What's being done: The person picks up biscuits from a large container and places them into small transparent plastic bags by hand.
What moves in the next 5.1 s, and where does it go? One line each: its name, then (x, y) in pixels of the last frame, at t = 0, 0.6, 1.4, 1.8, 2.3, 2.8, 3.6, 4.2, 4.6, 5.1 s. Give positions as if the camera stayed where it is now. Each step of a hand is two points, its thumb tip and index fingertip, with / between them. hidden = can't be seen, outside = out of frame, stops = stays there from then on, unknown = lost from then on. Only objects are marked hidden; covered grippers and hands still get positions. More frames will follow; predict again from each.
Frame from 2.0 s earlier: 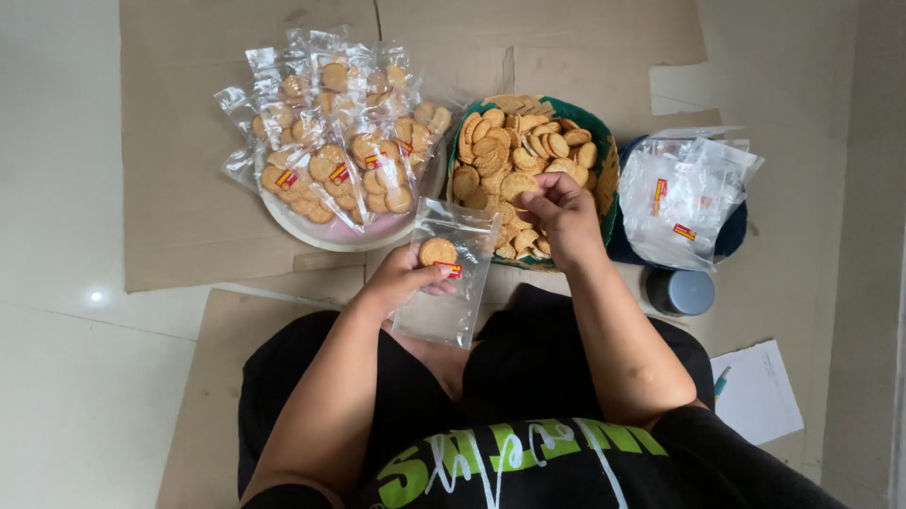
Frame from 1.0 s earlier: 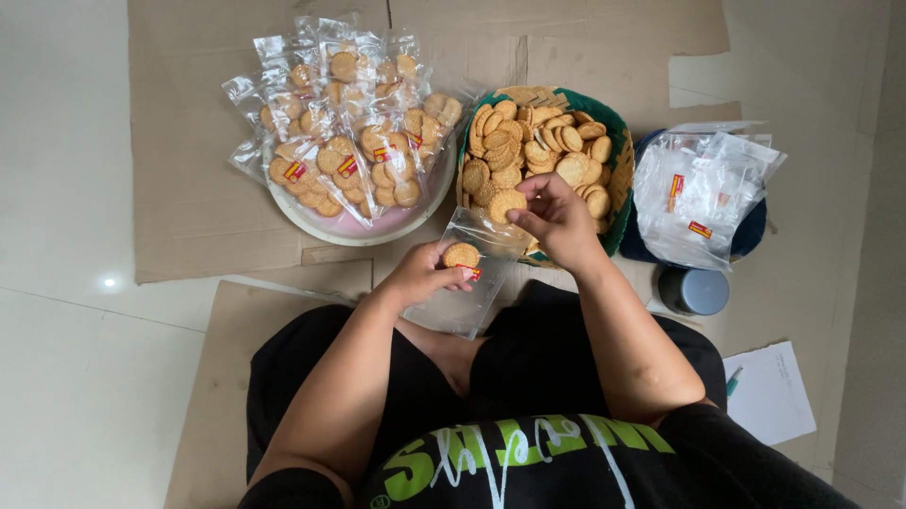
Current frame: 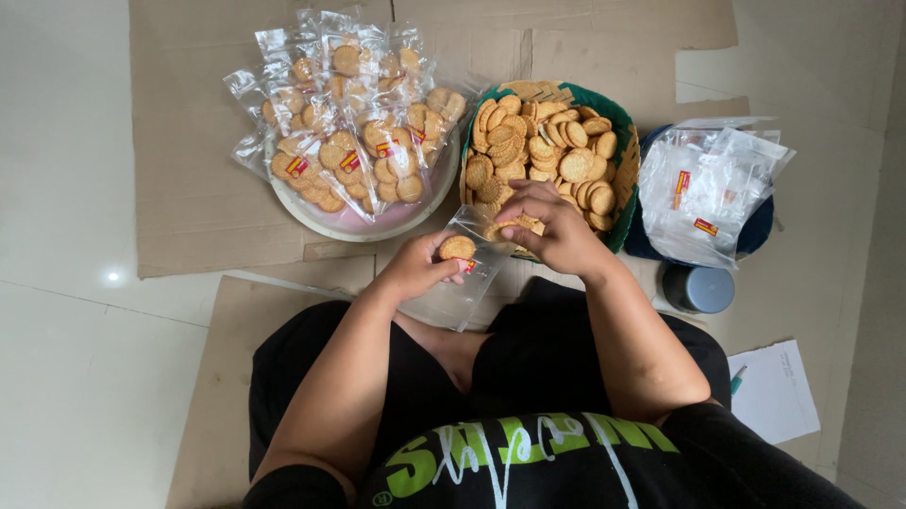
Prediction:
clear plastic bag with red label: (459, 269) (463, 266) (461, 276) (465, 275) (461, 279) (468, 266) (452, 188) (453, 209) (459, 211) (463, 218)
round biscuit: (456, 250) (459, 249) (461, 255) (460, 259) (456, 267) (461, 285) (408, 208) (409, 202) (416, 207) (422, 214)
round biscuit: (503, 228) (491, 249) (485, 266) (482, 260) (476, 268) (477, 274) (430, 218) (427, 215) (437, 218) (443, 225)
left hand: (461, 266)/(467, 245) (469, 272)/(472, 236) (472, 258)/(476, 238) (478, 251)/(479, 243) (475, 258)/(475, 250) (480, 258)/(483, 248) (396, 211)/(401, 214) (397, 217)/(391, 196) (408, 220)/(407, 206) (413, 217)/(418, 209)
right hand: (502, 235)/(499, 223) (498, 238)/(491, 238) (500, 265)/(496, 253) (487, 242)/(490, 243) (475, 250)/(477, 249) (479, 231)/(484, 231) (511, 177)/(522, 152) (491, 213)/(502, 192) (472, 223)/(488, 216) (464, 236)/(466, 223)

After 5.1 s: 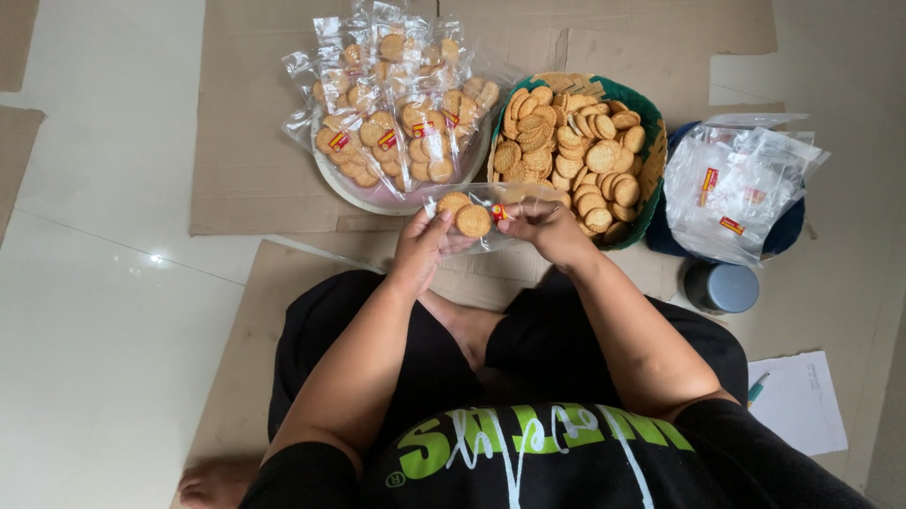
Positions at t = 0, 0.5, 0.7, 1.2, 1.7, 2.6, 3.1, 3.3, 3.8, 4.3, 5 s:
clear plastic bag with red label: (494, 215) (490, 224) (489, 226) (494, 238) (499, 254) (456, 179) (460, 176) (471, 185) (460, 173) (472, 188) (481, 200)
round biscuit: (453, 208) (449, 213) (448, 213) (457, 241) (460, 276) (414, 208) (418, 203) (427, 204) (413, 192) (425, 201) (434, 207)
round biscuit: (473, 221) (465, 233) (462, 233) (471, 259) (482, 285) (433, 220) (434, 216) (440, 220) (425, 210) (432, 219) (439, 225)
left hand: (444, 211)/(448, 203) (440, 209)/(444, 203) (441, 209)/(445, 203) (422, 201)/(464, 215) (487, 279)/(488, 271) (421, 219)/(418, 203) (423, 215)/(416, 198) (428, 218)/(423, 203) (412, 204)/(404, 195) (423, 210)/(414, 200) (432, 216)/(428, 204)
right hand: (494, 233)/(496, 220) (503, 244)/(495, 227) (504, 249)/(491, 225) (512, 232)/(515, 240) (501, 245)/(509, 238) (558, 181)/(557, 169) (532, 217)/(536, 205) (530, 226)/(539, 215) (577, 185)/(578, 180) (584, 179)/(596, 164) (564, 183)/(575, 166)

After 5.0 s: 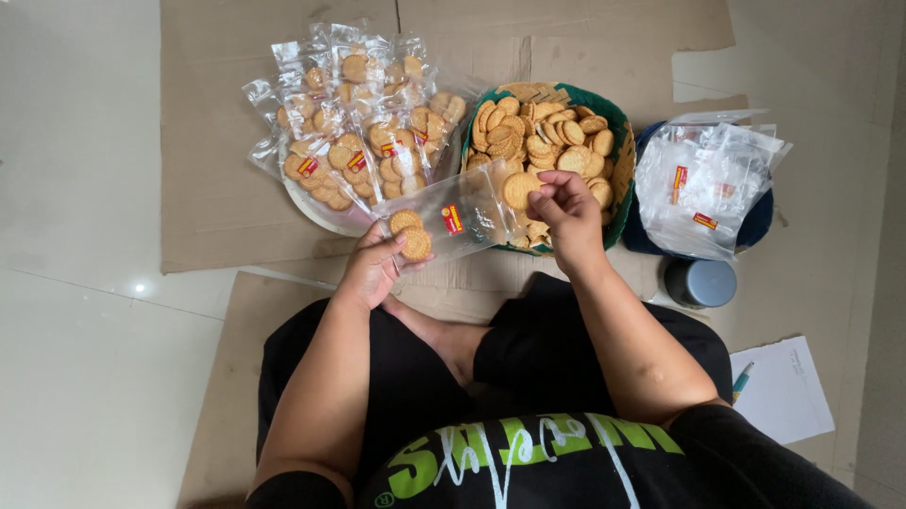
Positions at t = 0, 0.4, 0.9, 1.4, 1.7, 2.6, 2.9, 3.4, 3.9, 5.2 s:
clear plastic bag with red label: (453, 215) (450, 215) (453, 224) (448, 230) (446, 229) (465, 244) (465, 244) (464, 246) (465, 245) (463, 252)
round biscuit: (406, 225) (403, 224) (409, 227) (402, 224) (400, 224) (420, 236) (419, 238) (420, 240) (421, 244) (413, 249)
round biscuit: (413, 243) (412, 242) (416, 245) (407, 242) (405, 242) (426, 257) (427, 258) (427, 262) (432, 267) (428, 270)
round biscuit: (522, 191) (529, 189) (515, 203) (488, 234) (476, 229) (457, 236) (457, 238) (454, 239) (460, 243) (446, 244)
left hand: (405, 235)/(400, 223) (404, 235)/(399, 222) (409, 237)/(405, 223) (401, 230)/(395, 215) (399, 229)/(391, 215) (428, 236)/(425, 234) (431, 240)/(430, 235) (420, 225)/(429, 239) (438, 248)/(436, 248) (423, 234)/(419, 217)
right hand: (532, 193)/(542, 176) (540, 192)/(546, 176) (523, 201)/(528, 189) (502, 215)/(511, 204) (501, 230)/(493, 219) (491, 254)/(476, 239) (486, 258)/(475, 235) (486, 257)/(475, 238) (481, 256)/(470, 227) (499, 261)/(476, 251)

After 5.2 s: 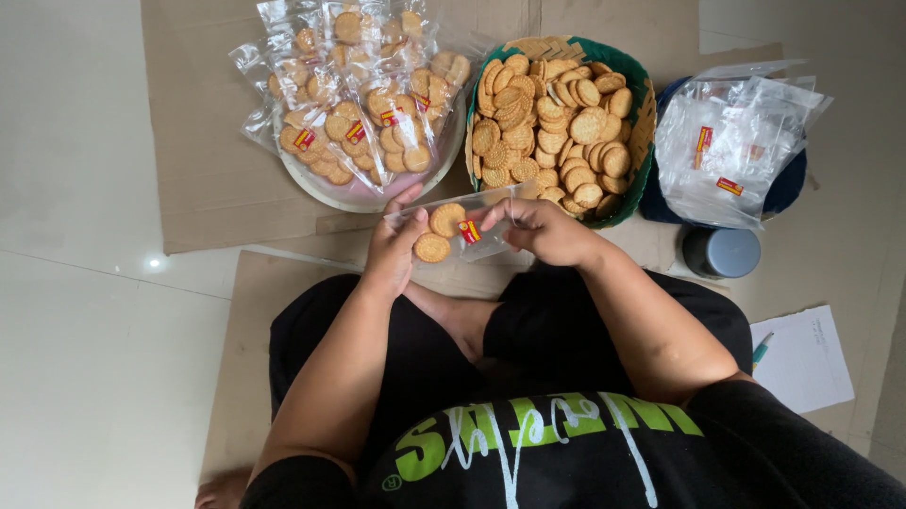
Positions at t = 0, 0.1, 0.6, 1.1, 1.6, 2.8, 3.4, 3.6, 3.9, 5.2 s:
clear plastic bag with red label: (466, 228) (466, 229) (425, 194) (422, 192) (419, 189) (440, 208) (441, 213) (443, 213) (444, 218) (458, 224)
round biscuit: (432, 247) (429, 251) (395, 237) (395, 237) (391, 234) (406, 244) (407, 246) (406, 246) (410, 247) (419, 249)
round biscuit: (449, 219) (446, 222) (400, 202) (396, 202) (394, 198) (416, 212) (419, 215) (418, 215) (423, 217) (436, 220)
round biscuit: hidden hidden hidden hidden (521, 185) (520, 167) (516, 171) (524, 164) (497, 202) (462, 235)
left hand: (425, 210)/(420, 192) (427, 214)/(426, 196) (394, 205)/(393, 189) (391, 205)/(389, 189) (388, 203)/(385, 187) (409, 214)/(408, 199) (413, 215)/(410, 200) (412, 216)/(410, 200) (418, 217)/(415, 201) (436, 223)/(432, 201)
right hand: (504, 236)/(479, 226) (506, 240)/(480, 227) (571, 149)/(565, 136) (499, 214)/(495, 210) (526, 186)/(535, 167) (525, 173)/(533, 152) (521, 171)/(536, 158) (529, 167)/(544, 152) (500, 195)/(501, 182) (482, 241)/(477, 222)

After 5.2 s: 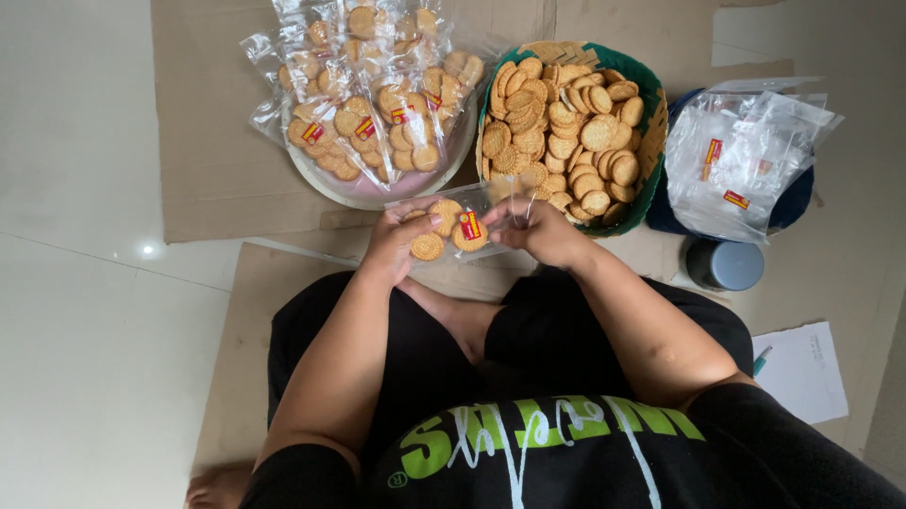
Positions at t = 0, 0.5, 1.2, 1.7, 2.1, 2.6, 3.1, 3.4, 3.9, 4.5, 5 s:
clear plastic bag with red label: (466, 223) (474, 210) (476, 217) (469, 223) (432, 183) (429, 181) (431, 183) (431, 185) (436, 192) (446, 204) (453, 216)
round biscuit: (416, 223) (424, 208) (425, 215) (417, 219) (381, 200) (377, 201) (380, 204) (380, 206) (387, 205) (395, 211) (405, 212)
round biscuit: (426, 246) (433, 231) (436, 238) (427, 243) (395, 224) (395, 225) (399, 226) (396, 226) (402, 228) (409, 234) (413, 237)
round biscuit: (444, 218) (454, 201) (455, 207) (448, 211) (404, 186) (399, 185) (402, 186) (401, 189) (410, 191) (421, 198) (432, 204)
round biscuit: (469, 235) (467, 221) (460, 229) (453, 235) (417, 208) (414, 207) (417, 209) (417, 209) (422, 215) (430, 221) (437, 229)
round biscuit: hidden hidden hidden hidden hidden hidden hidden (535, 177) (538, 157) (517, 178) (496, 214)
left hand: (444, 220)/(441, 199) (433, 205)/(436, 200) (440, 215)/(443, 205) (446, 223)/(442, 207) (399, 200)/(398, 189) (393, 199)/(393, 188) (396, 199)/(396, 191) (397, 199)/(395, 191) (404, 206)/(400, 194) (416, 211)/(411, 199) (428, 217)/(422, 202)
right hand: (489, 241)/(484, 222) (502, 224)/(494, 209) (516, 245)/(489, 203) (507, 257)/(479, 224) (560, 162)/(555, 147) (517, 209)/(514, 199) (514, 212)/(504, 200) (544, 188)/(538, 176) (548, 162)/(558, 145) (527, 178)/(534, 157) (514, 212)/(508, 198)

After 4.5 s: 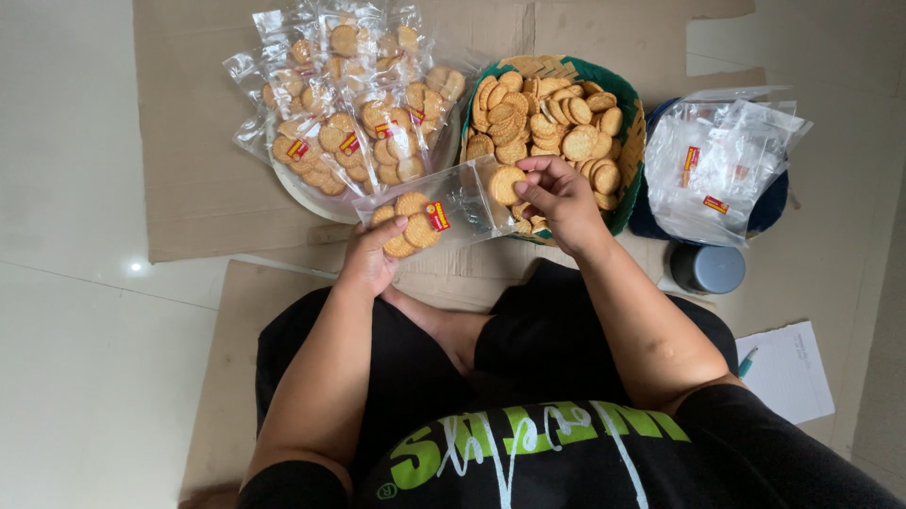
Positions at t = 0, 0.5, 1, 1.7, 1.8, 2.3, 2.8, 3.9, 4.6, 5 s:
clear plastic bag with red label: (437, 212) (444, 224) (447, 224) (454, 226) (457, 226) (462, 225) (454, 206) (446, 198) (450, 204) (450, 207)
round biscuit: (386, 219) (396, 221) (397, 222) (403, 224) (407, 224) (414, 227) (403, 222) stops
round biscuit: (401, 242) (405, 245) (406, 246) (414, 249) (417, 250) (426, 254) (416, 248) stops
round biscuit: (412, 206) (423, 212) (424, 213) (430, 215) (433, 215) (439, 217) (425, 208) stops
round biscuit: (422, 229) (429, 236) (430, 237) (439, 240) (442, 241) (452, 242) (438, 232) (431, 224) (434, 229) (436, 230)
round biscuit: (507, 185) (487, 221) (482, 218) (462, 213) (460, 213) (464, 217) (448, 203) (440, 195) (444, 201) (446, 202)
round biscuit: hidden hidden hidden hidden hidden hidden hidden (548, 168) (540, 160) (526, 174)
left hand: (407, 219)/(402, 207) (419, 225)/(413, 210) (420, 225)/(415, 213) (432, 230)/(426, 215) (435, 232)/(429, 217) (442, 239)/(436, 223) (429, 224)/(426, 214) (418, 216)/(413, 210) (421, 221)/(418, 215) (422, 224)/(420, 216)
right hand: (517, 185)/(522, 164) (504, 218)/(498, 204) (505, 228)/(501, 206) (492, 237)/(479, 215) (492, 237)/(479, 214) (493, 232)/(484, 204) (549, 154)/(541, 151) (558, 171)/(564, 154) (552, 160)/(550, 157) (529, 179)/(543, 158)

